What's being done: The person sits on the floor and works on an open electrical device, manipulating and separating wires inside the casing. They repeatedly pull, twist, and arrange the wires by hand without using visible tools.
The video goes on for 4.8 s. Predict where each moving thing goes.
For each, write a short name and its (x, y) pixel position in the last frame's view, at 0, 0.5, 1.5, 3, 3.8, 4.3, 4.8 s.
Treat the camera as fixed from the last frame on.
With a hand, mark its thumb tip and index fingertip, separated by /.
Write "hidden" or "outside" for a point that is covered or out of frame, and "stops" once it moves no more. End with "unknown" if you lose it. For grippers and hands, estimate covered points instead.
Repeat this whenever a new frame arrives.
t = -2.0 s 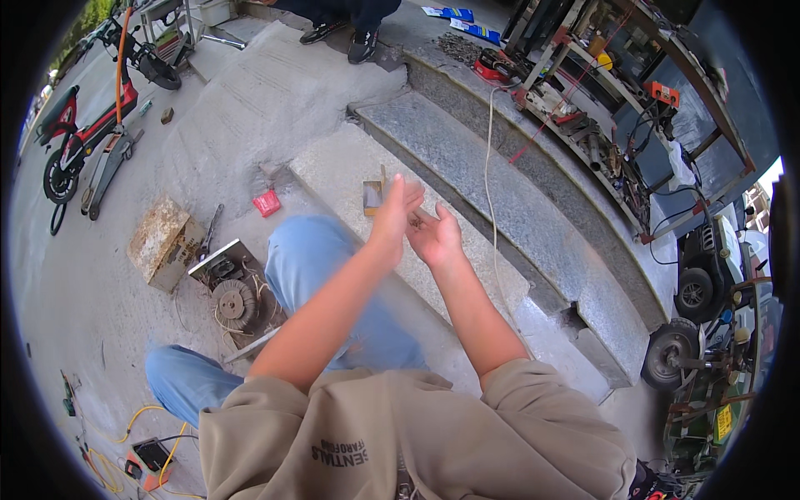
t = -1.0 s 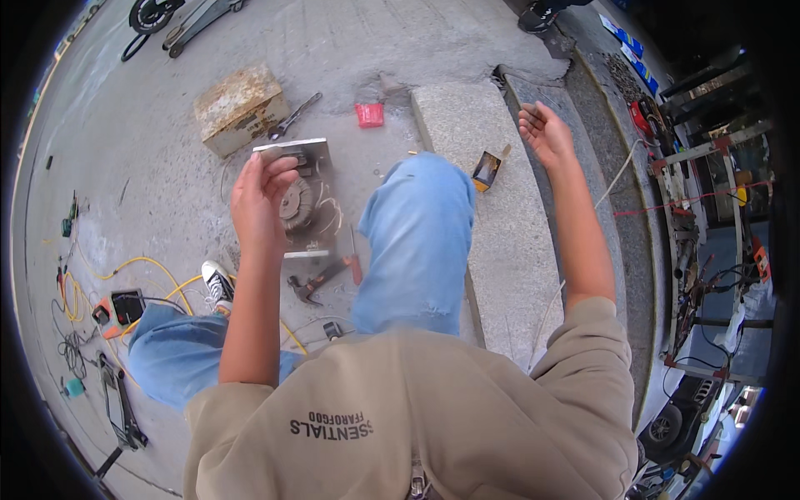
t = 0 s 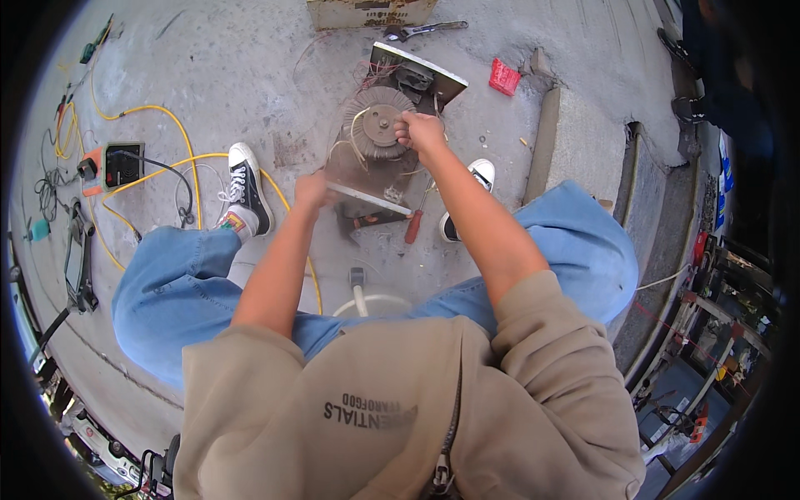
open metal electrical device with toroidal transformer: (385, 135) (398, 153) stops
bundle of thin red wires: (378, 70) (378, 70) (367, 115) stops
left hand: (324, 169)/(332, 176) (371, 213)/(379, 221) (354, 79)/(354, 85) (369, 84)/(369, 85) stops
right hand: (406, 111)/(399, 117) (395, 136)/(388, 143) (385, 99)/(385, 100) (386, 98)/(384, 102) (380, 100)/(381, 106) stops

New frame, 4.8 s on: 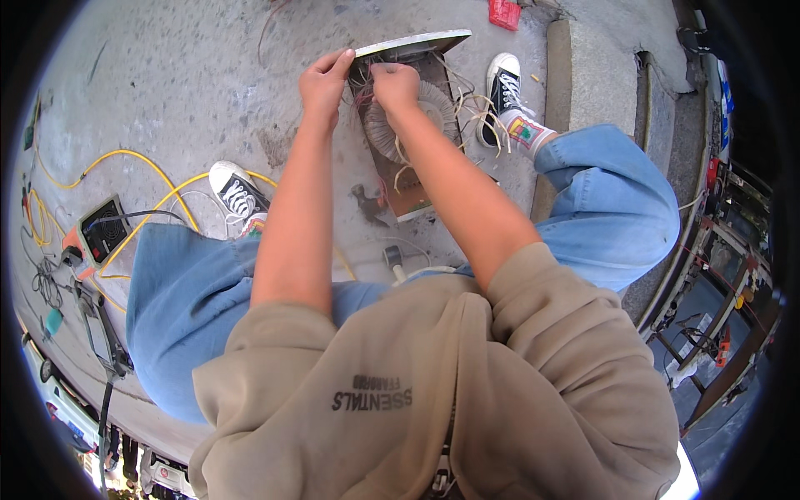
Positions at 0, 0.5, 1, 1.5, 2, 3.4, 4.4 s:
bundle of thin red wires: (364, 85) (363, 90) (362, 92) (364, 87) hidden (381, 87) (374, 81)
left hand: (351, 53)/(349, 52) (349, 52)/(348, 51) (352, 52)/(351, 53) (351, 50)/(354, 52) (350, 51)/(353, 56) (381, 90)/(382, 81) (360, 74)/(367, 81)
right hand: (370, 64)/(370, 72) (360, 66)/(361, 75) (364, 59)/(361, 67) (363, 66)/(361, 68) (361, 66)/(367, 80) (384, 76)/(377, 78) (382, 67)/(378, 68)

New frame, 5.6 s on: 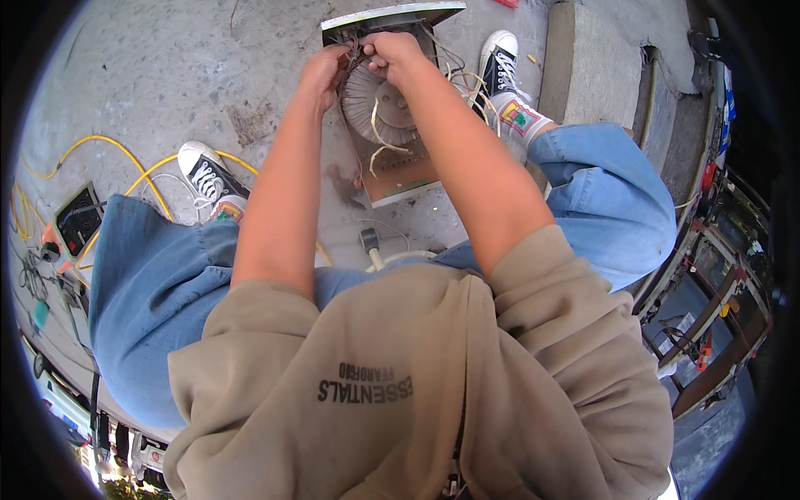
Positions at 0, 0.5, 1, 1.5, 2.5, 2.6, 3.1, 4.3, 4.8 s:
left hand: (344, 49)/(350, 51) (346, 44)/(352, 47) (354, 42)/(359, 43) (310, 25)/(314, 25) (331, 17)/(330, 15) (330, 18)/(329, 16) (332, 18)/(333, 16) (328, 18)/(335, 22) (330, 11)/(332, 11)
right hand: (363, 42)/(358, 45) (356, 40)/(365, 50) (361, 46)/(363, 51) (352, 44)/(355, 51) (355, 33)/(354, 35) (355, 33)/(354, 35) (357, 35)/(358, 43) (349, 33)/(352, 40) (351, 41)/(351, 66)

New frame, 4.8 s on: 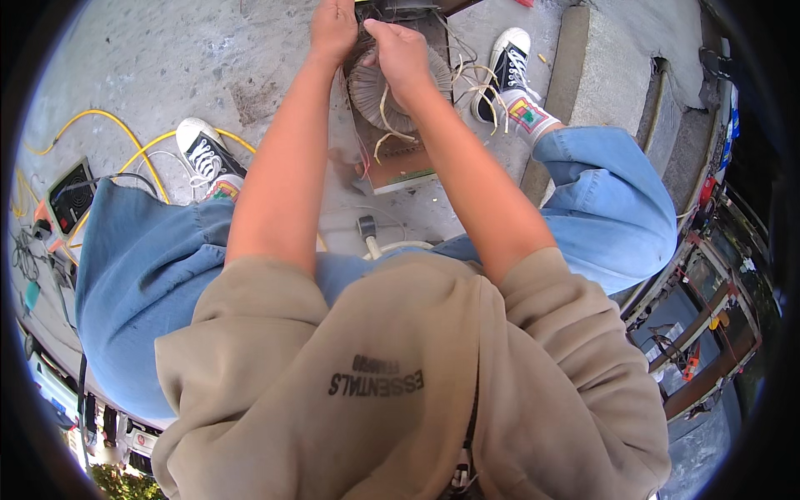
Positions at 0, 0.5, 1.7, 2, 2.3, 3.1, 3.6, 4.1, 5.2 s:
left hand: outside outside outside outside outside outside/(360, 6) outside stops
right hand: (369, 22)/(366, 46) (366, 17)/(367, 20) (372, 20)/(380, 24) (362, 18)/(361, 23) (347, 19)/(351, 24) (372, 21)/(363, 34) (390, 22)/(384, 30) (375, 22)/(370, 23) (382, 22)/(375, 21)

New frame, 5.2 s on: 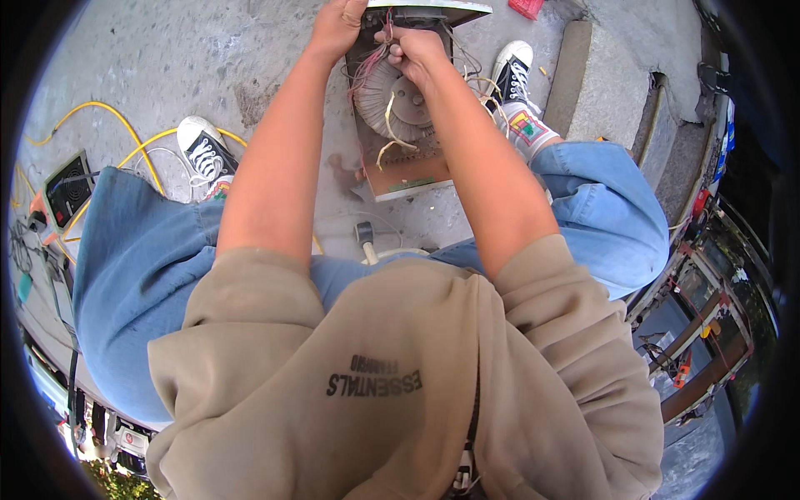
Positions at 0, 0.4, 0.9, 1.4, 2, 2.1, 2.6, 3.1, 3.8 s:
bundle of thin red wires: (376, 51) (373, 57) (367, 57) (370, 52) (388, 38) (388, 39) (382, 33) (396, 33) (380, 38)
left hand: outside/(362, 2) outside/(367, 7) outside/(367, 12) outside/(378, 7) (377, 31)/(376, 41) (378, 35)/(373, 43) (379, 44)/(371, 41) (386, 32)/(384, 32) (374, 37)/(372, 38)
right hand: (388, 32)/(381, 30) (385, 30)/(376, 32) (382, 25)/(374, 35) (380, 24)/(375, 33) (414, 51)/(409, 52) (414, 50)/(408, 51) (455, 91)/(455, 89) (421, 76)/(423, 68) (382, 29)/(381, 38)

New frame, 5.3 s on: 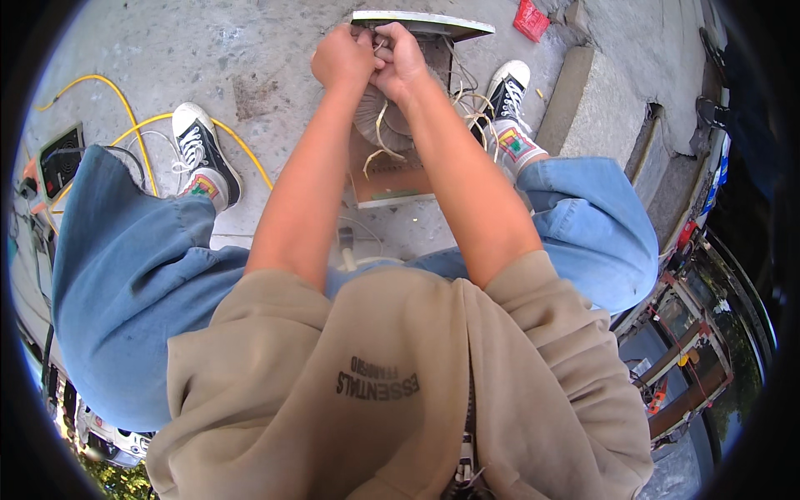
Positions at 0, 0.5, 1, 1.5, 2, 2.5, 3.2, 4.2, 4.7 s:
bundle of thin red wires: (379, 46) (379, 43) (388, 47) (378, 38) (385, 31) (388, 44) (397, 43) stops
right hand: (379, 30)/(377, 37) (384, 31)/(381, 42) (400, 36)/(400, 43) (380, 36)/(374, 47) (412, 65)/(408, 88) (396, 14)/(402, 2) (386, 4)/outside (385, 4)/(389, 0) (378, 7)/(385, 0)

